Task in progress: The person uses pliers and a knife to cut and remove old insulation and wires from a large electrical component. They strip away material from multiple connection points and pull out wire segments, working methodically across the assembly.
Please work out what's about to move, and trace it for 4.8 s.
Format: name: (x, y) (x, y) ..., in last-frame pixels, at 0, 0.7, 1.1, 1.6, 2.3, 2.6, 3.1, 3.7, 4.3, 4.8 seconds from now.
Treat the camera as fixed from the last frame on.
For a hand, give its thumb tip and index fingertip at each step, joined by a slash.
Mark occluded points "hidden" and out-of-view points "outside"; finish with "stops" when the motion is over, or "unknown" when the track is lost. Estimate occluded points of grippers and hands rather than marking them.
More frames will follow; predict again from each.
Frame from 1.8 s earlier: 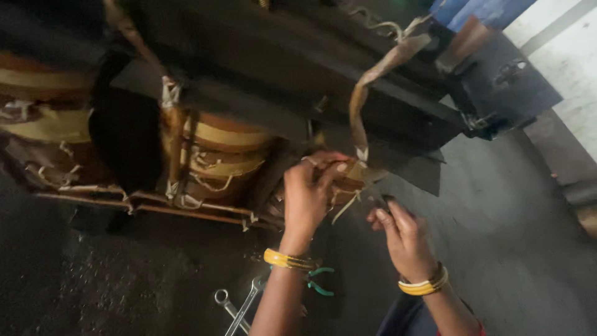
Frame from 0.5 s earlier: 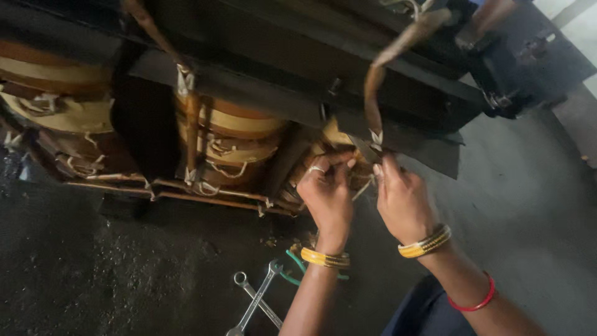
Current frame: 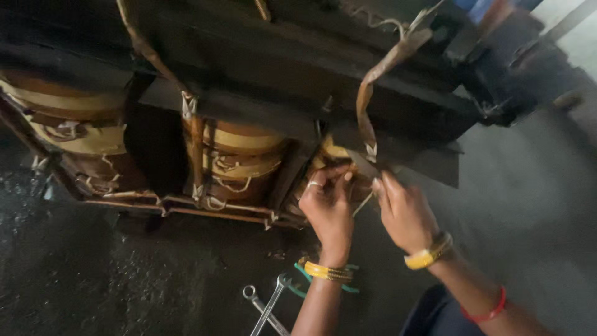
knife: (369, 169) (360, 164) (355, 159) (369, 189) (393, 188) (396, 188) (394, 192) (393, 193) (391, 171) (388, 170)
paper-wrapped lead wire with wavy end: (384, 65) (374, 71) (380, 66) (381, 69) (373, 61) (370, 59) (373, 60) (382, 62) (383, 64) (377, 64)
left hand: (343, 171)/(341, 164) (344, 182)/(338, 171) (342, 182)/(336, 169) (346, 181)/(339, 170) (354, 172)/(347, 165) (353, 172)/(347, 167) (340, 163)/(331, 162) (339, 161)/(333, 154) (347, 182)/(349, 168) (358, 179)/(358, 164)
right hand: (369, 178)/(374, 167) (354, 172)/(365, 174) (355, 170)/(355, 180) (371, 193)/(375, 186) (386, 200)/(392, 199) (389, 200)/(395, 196) (390, 198)/(393, 188) (375, 188)/(375, 171) (367, 172)/(363, 172) (361, 179)/(358, 173)

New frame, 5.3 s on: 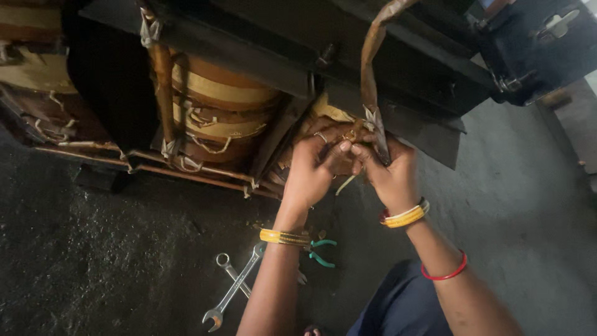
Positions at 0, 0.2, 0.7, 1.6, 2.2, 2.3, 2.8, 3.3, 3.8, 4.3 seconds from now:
knife: (382, 145) (379, 152) (350, 210) (387, 167) (422, 162) (423, 167) (340, 245) hidden hidden hidden
green-handled cutting pliers: (280, 257) (280, 257) (280, 257) (280, 257) (280, 257) (280, 257) (280, 257) (278, 268) (316, 265) (373, 184)
paper-wrapped lead wire with wavy end: (388, 12) (393, 14) (395, 9) (388, 9) outside outside (354, 102) (335, 19) (394, 4) (394, 10)
scrap of brown paper insulation: (352, 134) (352, 138) (332, 193) hidden hidden hidden hidden hidden hidden hidden
left hand: (350, 145)/(352, 131) (348, 148)/(351, 130) (350, 147)/(339, 130) (342, 136)/(337, 128) (372, 127)/(353, 140) (370, 124)/(355, 139) (353, 132)/(354, 156) (343, 137)/(344, 147) (368, 138)/(369, 158) (360, 142)/(357, 152)
right hand: (358, 149)/(355, 149) (358, 148)/(356, 153) (336, 217)/(351, 207) (363, 161)/(364, 157) (417, 185)/(404, 183) (414, 189)/(406, 191) (355, 251)/(357, 250) (291, 281)/(277, 281) (331, 257)/(315, 250) (374, 199)/(356, 195)

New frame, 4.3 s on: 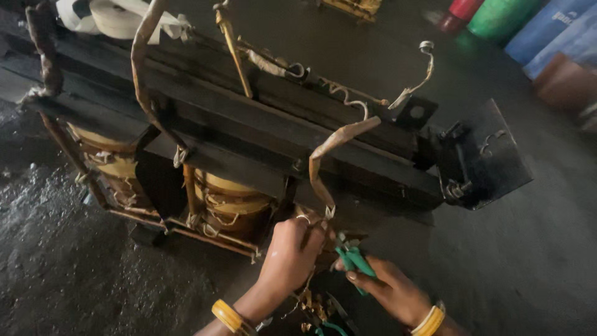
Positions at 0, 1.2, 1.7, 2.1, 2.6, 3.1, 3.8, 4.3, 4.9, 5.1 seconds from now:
green-handled cutting pliers: (353, 259) (332, 206) (325, 207) (317, 208) (311, 206) (361, 227) (492, 260) (342, 192) (268, 301) (363, 237)
left hand: (324, 225)/(324, 233) (319, 225)/(321, 227) (321, 230)/(319, 228) (327, 238)/(317, 234) (309, 238)/(315, 224) (332, 225)/(329, 200) (311, 194)/(312, 190) (304, 188)/(302, 174) (304, 226)/(302, 170) (305, 225)/(306, 169)
right hand: (349, 274)/(337, 268) (342, 254)/(342, 249) (336, 257)/(338, 260) (332, 256)/(329, 258) (327, 255)/(322, 262) (335, 264)/(327, 269) (396, 282)/(388, 285) (327, 209)/(345, 187) (323, 298)/(325, 283) (360, 252)/(377, 228)

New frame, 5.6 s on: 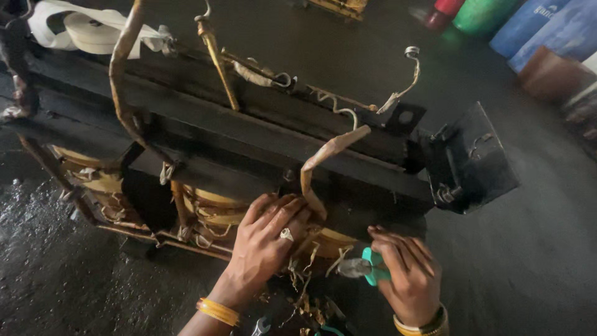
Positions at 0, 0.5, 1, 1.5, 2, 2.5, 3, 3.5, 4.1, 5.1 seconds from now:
green-handled cutting pliers: (370, 267) (383, 264) (393, 273) (398, 258) (406, 240) (406, 236) (332, 174) (371, 182) (361, 185) (299, 255)
paper-wrapped lead wire with wavy end: (332, 147) (332, 147) (332, 147) (332, 147) (332, 147) (332, 147) (321, 145) (363, 154) (364, 151) (332, 124)
dark metal terminal bolt: (300, 89) (300, 89) (300, 89) (300, 89) (300, 89) (300, 89) (300, 89) (300, 89) (300, 89) (314, 84)
left hand: (304, 234)/(307, 208) (308, 227)/(305, 210) (302, 228)/(303, 209) (302, 236)/(305, 209) (293, 248)/(299, 221) (317, 218)/(309, 208) (313, 216)/(310, 206) (316, 218)/(313, 215) (316, 224)/(314, 219) (304, 79)/(293, 68)
right hand: (381, 257)/(379, 243) (373, 245)/(384, 244) (385, 248)/(395, 246) (395, 243)/(400, 240) (407, 237)/(402, 226) (402, 233)/(399, 220) (299, 182)/(315, 164) (338, 179)/(340, 177) (328, 181)/(333, 173) (292, 282)/(279, 266)

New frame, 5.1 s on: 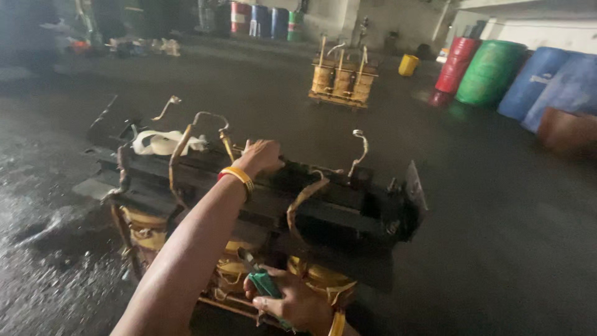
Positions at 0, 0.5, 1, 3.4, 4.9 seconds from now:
green-handled cutting pliers: (263, 283) (268, 264) (194, 279) hidden (367, 257)
paper-wrapped lead wire with wavy end: (308, 191) (317, 214) (263, 235) (300, 191) (315, 176)
dark metal terminal bolt: (289, 165) (292, 137) (131, 269) (141, 199) (127, 196)
left hand: (282, 163)/(275, 157) (276, 149)/(293, 131) (138, 279)/(142, 256) (155, 213)/(156, 189) (324, 169)/(335, 147)
right hand: (256, 302)/(249, 292) (258, 266)/(252, 273) (179, 288)/(181, 292) unknown

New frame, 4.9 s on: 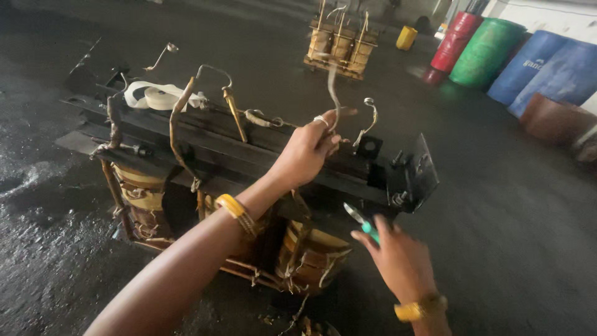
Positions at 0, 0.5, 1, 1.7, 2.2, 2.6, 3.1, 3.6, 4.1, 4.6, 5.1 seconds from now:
paper-wrapped lead wire with wavy end: (322, 145) (336, 136) (346, 137) (353, 140) (359, 121) (366, 136) (315, 151) (339, 155) (350, 152) (359, 138) (359, 135)
left hand: (337, 136)/(350, 114) (349, 120)/(361, 121) (350, 119)/(353, 117) (365, 117)/(354, 116) (369, 105)/(376, 89) (372, 100)/(372, 79) (294, 166)/(314, 158) (321, 173)/(325, 170) (363, 137)/(369, 133) (379, 119)/(383, 120) (396, 107)/(400, 103)
right hand: (352, 241)/(371, 233) (377, 169)/(377, 161) (342, 43)/(341, 56) (385, 53)/(372, 59) (418, 37)/(412, 42) (416, 15)/(404, 35) (365, 98)/(340, 95) (386, 52)/(371, 46) (415, 21)/(403, 28) (459, 7)/(432, 23) (466, 23)/(446, 32)

